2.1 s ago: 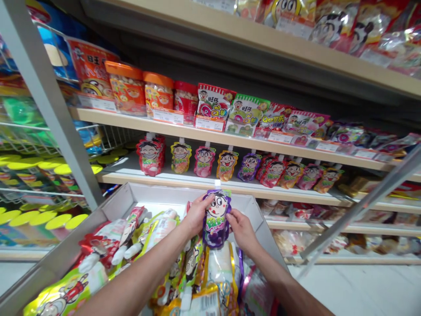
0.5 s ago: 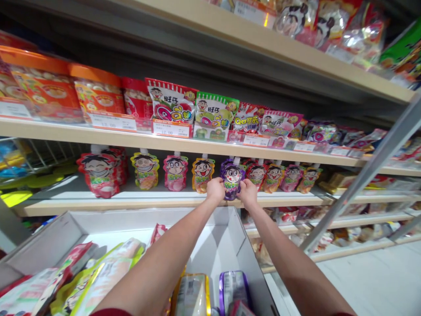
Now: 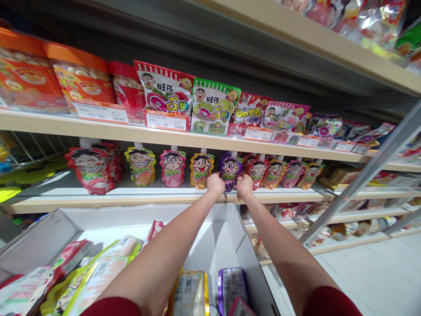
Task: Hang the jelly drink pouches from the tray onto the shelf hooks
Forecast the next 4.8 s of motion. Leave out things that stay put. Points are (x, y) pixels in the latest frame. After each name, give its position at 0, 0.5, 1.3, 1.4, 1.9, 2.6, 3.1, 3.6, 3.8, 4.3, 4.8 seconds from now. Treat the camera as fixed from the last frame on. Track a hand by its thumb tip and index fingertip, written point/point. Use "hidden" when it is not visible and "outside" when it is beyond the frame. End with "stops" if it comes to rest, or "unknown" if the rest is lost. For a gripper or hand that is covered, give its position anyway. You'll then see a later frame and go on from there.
purple jelly drink pouch: (232, 286) (232, 286) (227, 258) (218, 236) (185, 225) (208, 217) (232, 180) (231, 175) stops
orange jelly drink pouch: (191, 293) (191, 293) (191, 293) (191, 293) (191, 293) (191, 293) (191, 293) (191, 293) (191, 293) (191, 293) outside
left hand: (222, 180)/(222, 173) (213, 254)/(221, 244) (213, 273)/(213, 285) (209, 252)/(214, 270) (174, 214)/(184, 211) (195, 223)/(199, 231) (221, 186)/(225, 192) (223, 179)/(225, 182) (221, 178)/(223, 179) (206, 226)/(210, 217) (183, 289)/(191, 283)
right hand: (240, 175)/(237, 173) (225, 251)/(220, 257) (230, 239)/(230, 244) (226, 229)/(224, 232) (211, 238)/(209, 226) (219, 218)/(217, 223) (242, 185)/(242, 190) (240, 179)/(237, 182) (238, 176)/(235, 178) (220, 228)/(213, 222) (203, 291)/(201, 294)

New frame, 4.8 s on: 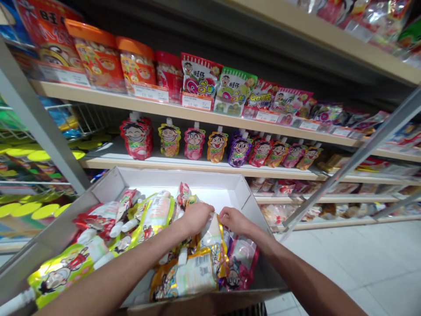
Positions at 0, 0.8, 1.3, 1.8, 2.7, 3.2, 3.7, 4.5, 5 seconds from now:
orange jelly drink pouch: (212, 236) (212, 217) (210, 186) (210, 183) (217, 149) stops
orange jelly drink pouch: hidden hidden (200, 227) (200, 227) (200, 227) (200, 227) (200, 227) (199, 226) (213, 192)
left hand: (208, 216)/(212, 216) (205, 187)/(202, 192) unknown
right hand: (221, 220)/(220, 222) (223, 205)/(213, 200) (220, 183)/(217, 186) (220, 181)/(222, 182) (225, 152)/(225, 153) (226, 154)/(225, 150) (212, 209)/(206, 208) (202, 227)/(194, 225) (221, 183)/(217, 186)

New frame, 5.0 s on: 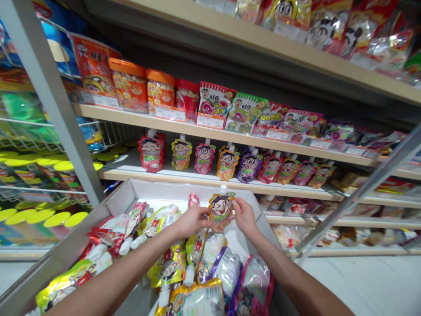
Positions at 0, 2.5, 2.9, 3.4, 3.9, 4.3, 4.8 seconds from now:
orange jelly drink pouch: (221, 208) (229, 163) (229, 163) (229, 163) (229, 163) (229, 163) hidden
orange jelly drink pouch: (213, 248) (213, 248) (211, 254) (217, 207) (217, 210) (224, 193) (232, 169)
left hand: (208, 222)/(213, 220) (208, 242)/(212, 243) (202, 242)/(206, 244) (209, 198)/(220, 212) (214, 205)/(216, 207) (216, 196)/(219, 201) (223, 174)/(225, 174)
right hand: (232, 201)/(228, 203) (221, 230)/(220, 235) (222, 233)/(220, 238) (230, 214)/(224, 215) (226, 209)/(222, 212) (233, 194)/(230, 198) (240, 173)/(236, 175)

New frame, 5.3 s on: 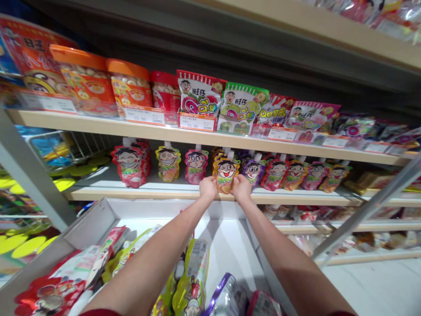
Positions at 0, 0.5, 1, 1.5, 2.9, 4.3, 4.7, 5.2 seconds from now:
purple jelly drink pouch: (226, 298) (226, 298) (226, 298) (226, 307) (233, 265) (247, 217) (259, 188) (254, 176)
left hand: (216, 180)/(219, 183) (213, 192)/(215, 185) (199, 259)/(208, 252) (204, 274)/(213, 266) (220, 268)/(218, 275) (243, 213)/(247, 207) (247, 192)/(252, 196) (246, 181)/(251, 182)
right hand: (235, 178)/(231, 180) (235, 190)/(233, 181) (226, 244)/(222, 236) (226, 292)/(217, 283) (239, 239)/(238, 244) (261, 217)/(258, 219) (272, 191)/(271, 195) (264, 179)/(262, 180)

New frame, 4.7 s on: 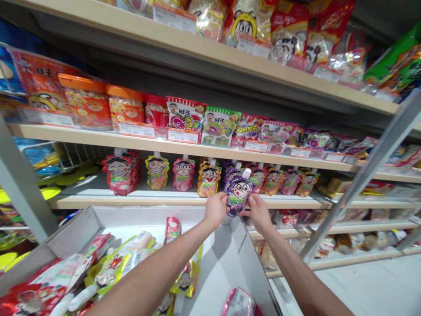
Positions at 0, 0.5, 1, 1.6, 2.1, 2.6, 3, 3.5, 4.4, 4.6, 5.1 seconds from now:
purple jelly drink pouch: (237, 193) (236, 183) (234, 180) stops
yellow-green jelly drink pouch: (187, 274) (187, 274) (187, 274) (190, 266) (187, 266) (190, 245) (193, 249) (185, 238) (153, 177) stops
red jelly drink pouch: (172, 229) (172, 229) (172, 229) (172, 229) (172, 229) (172, 229) (172, 229) (172, 229) (172, 229) (172, 229) (168, 246)
left hand: (227, 197)/(231, 200) (228, 187)/(232, 189) (229, 187)/(229, 182) (186, 244)/(192, 235) (177, 269)/(184, 271) (177, 253)/(187, 245) (184, 247)/(182, 252) (177, 235)/(177, 238) (141, 181)/(145, 176) (141, 189)/(140, 179) (158, 248)/(165, 241)
right hand: (248, 195)/(247, 199) (244, 185)/(243, 186) (241, 184)/(238, 183) (204, 261)/(196, 249) (189, 315)/(185, 264) (201, 241)/(196, 239) (206, 229)/(203, 233) (195, 238)/(191, 239) (166, 180)/(160, 183) (165, 184)/(165, 182) (168, 248)/(160, 246)

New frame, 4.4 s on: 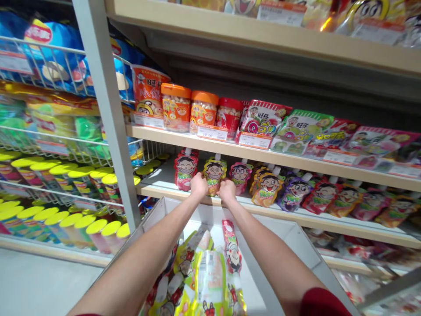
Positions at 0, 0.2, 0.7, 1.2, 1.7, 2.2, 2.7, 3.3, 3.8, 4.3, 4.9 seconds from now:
red jelly drink pouch: (232, 246) (232, 246) (231, 249) (232, 243) (233, 236) (234, 235) (235, 229) (191, 191) (183, 176) stops
yellow-green jelly drink pouch: (210, 283) (210, 283) (210, 283) (210, 283) (210, 283) (210, 283) (210, 283) (210, 283) (210, 283) (210, 283) (212, 315)
left hand: (204, 178)/(205, 174) (204, 186)/(202, 176) (226, 249)/(229, 242) (221, 252)/(225, 249) (225, 224)/(227, 228) (226, 228)/(228, 232) (225, 228)/(224, 234) (183, 192)/(184, 194) (173, 177)/(177, 179) (175, 181)/(175, 174) (210, 264)/(220, 263)
right hand: (223, 180)/(217, 182) (224, 184)/(222, 181) (233, 250)/(224, 245) unknown

